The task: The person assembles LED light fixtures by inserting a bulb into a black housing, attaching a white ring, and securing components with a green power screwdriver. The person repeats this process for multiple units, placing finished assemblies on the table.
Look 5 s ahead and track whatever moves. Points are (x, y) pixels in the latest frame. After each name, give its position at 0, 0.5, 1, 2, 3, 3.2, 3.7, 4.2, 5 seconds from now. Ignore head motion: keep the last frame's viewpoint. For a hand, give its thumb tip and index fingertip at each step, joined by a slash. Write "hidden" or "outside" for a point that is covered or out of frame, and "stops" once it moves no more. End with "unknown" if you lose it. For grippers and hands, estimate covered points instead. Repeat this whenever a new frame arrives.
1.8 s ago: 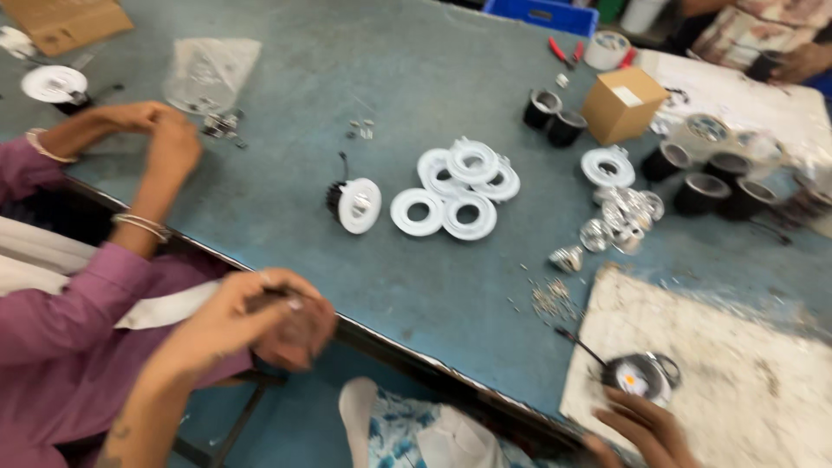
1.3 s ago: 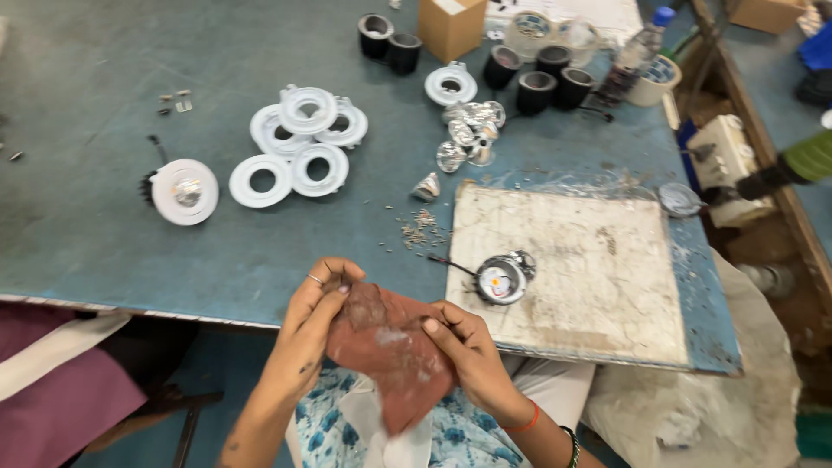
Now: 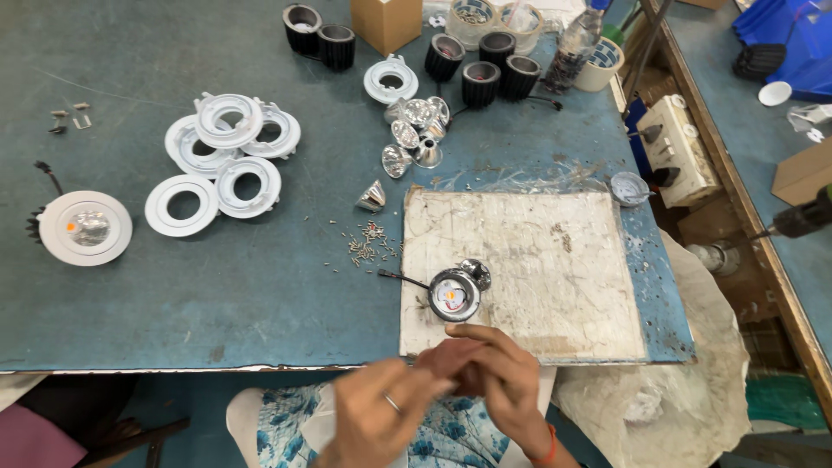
reddish-brown cloth: (450, 361) (499, 350) (467, 313) (465, 316) (486, 357) (427, 356) (311, 397) outside outside
black finned LED housing with wire: (454, 295) (454, 295) (458, 312) (459, 312) (458, 299) stops
left hand: (439, 383)/(434, 374) (453, 372)/(439, 345) (455, 336)/(450, 280) (444, 339)/(450, 285) (465, 377)/(423, 308) (458, 395)/(426, 337) (251, 367)/(268, 355) outside (259, 244)/(248, 208)
right hand: (483, 361)/(456, 348) (492, 322)/(492, 319) (473, 338)/(465, 321) (469, 337)/(465, 323) (520, 377)/(495, 322) (471, 429)/(443, 348) (416, 410)/(404, 370) (436, 350)/(420, 340) (511, 330)/(513, 327)

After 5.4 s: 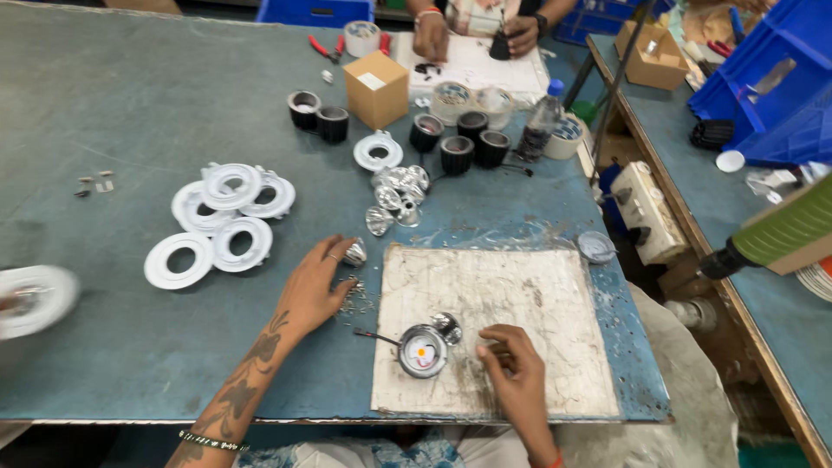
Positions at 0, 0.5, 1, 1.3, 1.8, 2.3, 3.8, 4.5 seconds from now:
black finned LED housing with wire: (422, 351) (419, 362) (416, 360) (416, 360) (412, 363) (414, 366) (411, 358) (415, 356)
silver reflector cup: (447, 328) (447, 329) (468, 330) (421, 358) (409, 360) (406, 368) (400, 353) (406, 349)
left hand: (353, 282)/(352, 237) (431, 403)/(399, 315) (422, 387)/(405, 326) (417, 389)/(403, 326) (410, 383)/(399, 326) (410, 384)/(399, 327) (417, 380)/(395, 322) (415, 379)/(394, 321)
right hand: (480, 348)/(480, 335) (447, 353)/(434, 326) (461, 354)/(471, 335) (416, 380)/(427, 365) (412, 391)/(416, 374) (414, 389)/(394, 344) (416, 374)/(392, 339) (415, 373)/(400, 335)

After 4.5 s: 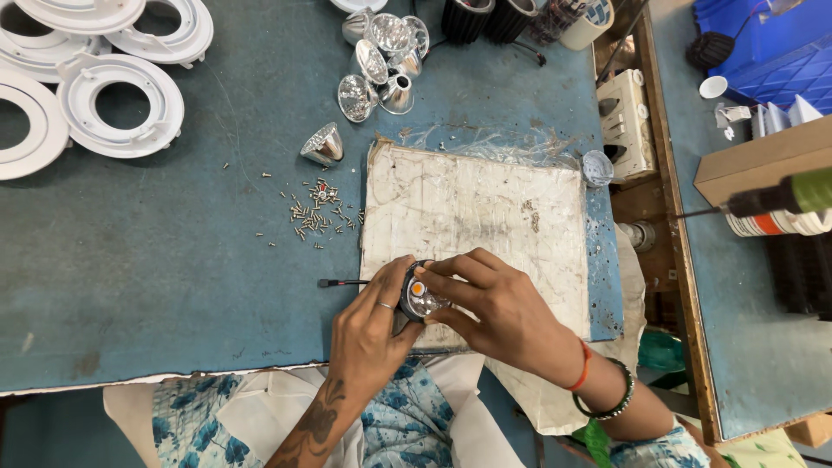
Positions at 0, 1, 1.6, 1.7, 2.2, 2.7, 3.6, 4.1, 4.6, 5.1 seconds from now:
black finned LED housing with wire: (421, 292) (430, 302) (431, 294) (431, 294) (565, 311) (609, 339) (486, 321) (408, 311) (453, 319) (453, 315)
silver reflector cup: (426, 294) (435, 301) (435, 291) (435, 290) (592, 315) (639, 342) hidden hidden hidden hidden
white trim ring: (6, 124) (6, 124) (6, 124) (25, 126) outside (455, 313) (487, 344) (487, 344) (480, 340) (479, 328)
left hand: (419, 318)/(404, 254) (424, 326)/(412, 262) (81, 193)/(32, 142) (67, 185)/(26, 136) outside (425, 303)/(427, 292) (481, 373)/(452, 296) (403, 347)/(372, 269) (440, 348)/(463, 281) (447, 346)/(462, 286)
right hand: (436, 322)/(421, 277) (425, 344)/(428, 264) (403, 326)/(446, 244) (404, 323)/(436, 258) (549, 332)/(568, 280) (617, 374)/(608, 308) (504, 338)/(470, 301) (451, 364)/(486, 273) (422, 363)/(473, 265) (419, 358)/(482, 261)

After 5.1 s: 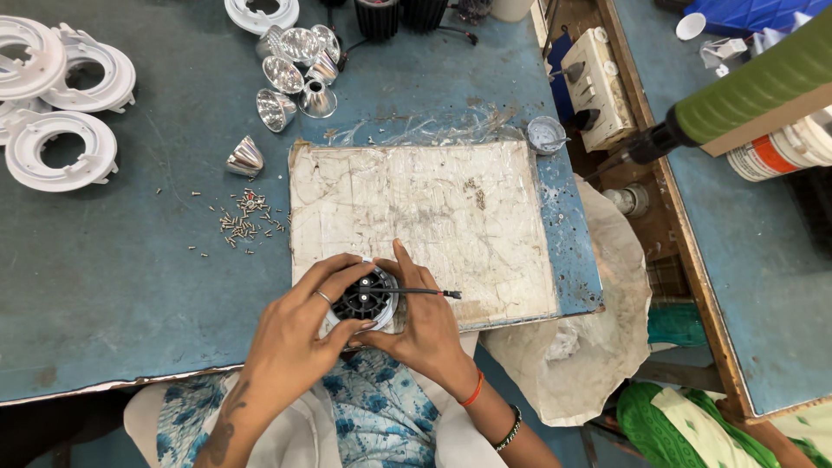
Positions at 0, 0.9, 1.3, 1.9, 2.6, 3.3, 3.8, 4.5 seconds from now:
black finned LED housing with wire: (361, 294) (365, 282) (364, 280) (361, 285) (341, 291) (339, 286) (352, 287) (366, 276)
white trim ring: (369, 302) (372, 286) (371, 282) (366, 286) (330, 298) (328, 290) (340, 285) (363, 283)
left hand: (361, 326)/(367, 264) (363, 316)/(368, 254) (377, 316)/(357, 238) (378, 321)/(352, 246) (336, 343)/(282, 264) (325, 332)/(283, 258) (332, 324)/(291, 254) (296, 312)/(267, 257)
right hand: (354, 343)/(401, 239) (350, 335)/(399, 236) (365, 327)/(399, 234) (362, 328)/(399, 236) (397, 324)/(394, 305) (327, 316)/(345, 259) (326, 308)/(356, 255) (342, 312)/(393, 249)

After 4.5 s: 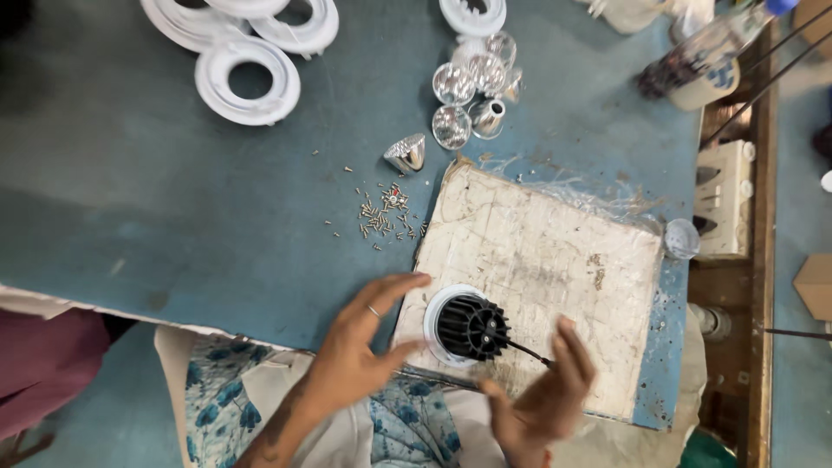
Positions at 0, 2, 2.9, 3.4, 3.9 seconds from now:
green power screwdriver: hidden (800, 402) (793, 436) (793, 433) (804, 423)
left hand: (424, 345)/(421, 279) (381, 274)/(391, 278) (462, 391)/(469, 410) (475, 402)/(481, 424) (457, 390)/(490, 404)
right hand: (482, 373)/(564, 336) outside outside outside outside

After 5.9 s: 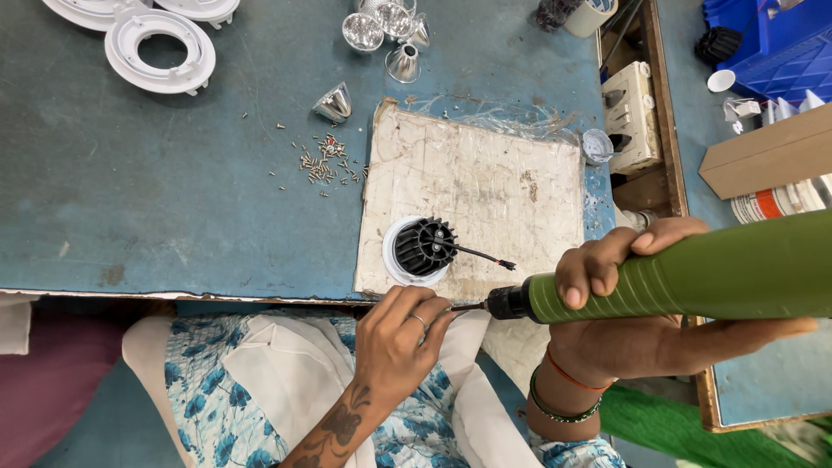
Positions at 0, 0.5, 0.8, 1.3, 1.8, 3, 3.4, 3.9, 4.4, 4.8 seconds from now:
white trim ring: (416, 252) (416, 252) (416, 252) (416, 252) (416, 252) (416, 252) (416, 257) (415, 263) (415, 269) (425, 271)
green power screwdriver: (682, 276) (685, 281) (694, 277) (625, 165) (572, 146) (551, 197) (540, 202) (522, 189) (673, 215) (719, 242)
left hand: (448, 314)/(444, 303) (445, 311)/(446, 303) (440, 305)/(434, 300) (392, 250)/(387, 241) (378, 251)/(391, 230) (382, 260)/(393, 228) (431, 273)/(408, 191) (427, 278)/(399, 183) (435, 296)/(405, 196) (424, 282)/(454, 198)
right hand: (809, 350)/(641, 275) (798, 361)/(635, 279) (800, 352)/(633, 272) (712, 240)/(540, 174) (646, 200)/(519, 155) (603, 262)/(498, 187) (569, 262)/(505, 186) (553, 232)/(494, 178) (796, 289)/(676, 191) outside/(711, 231)

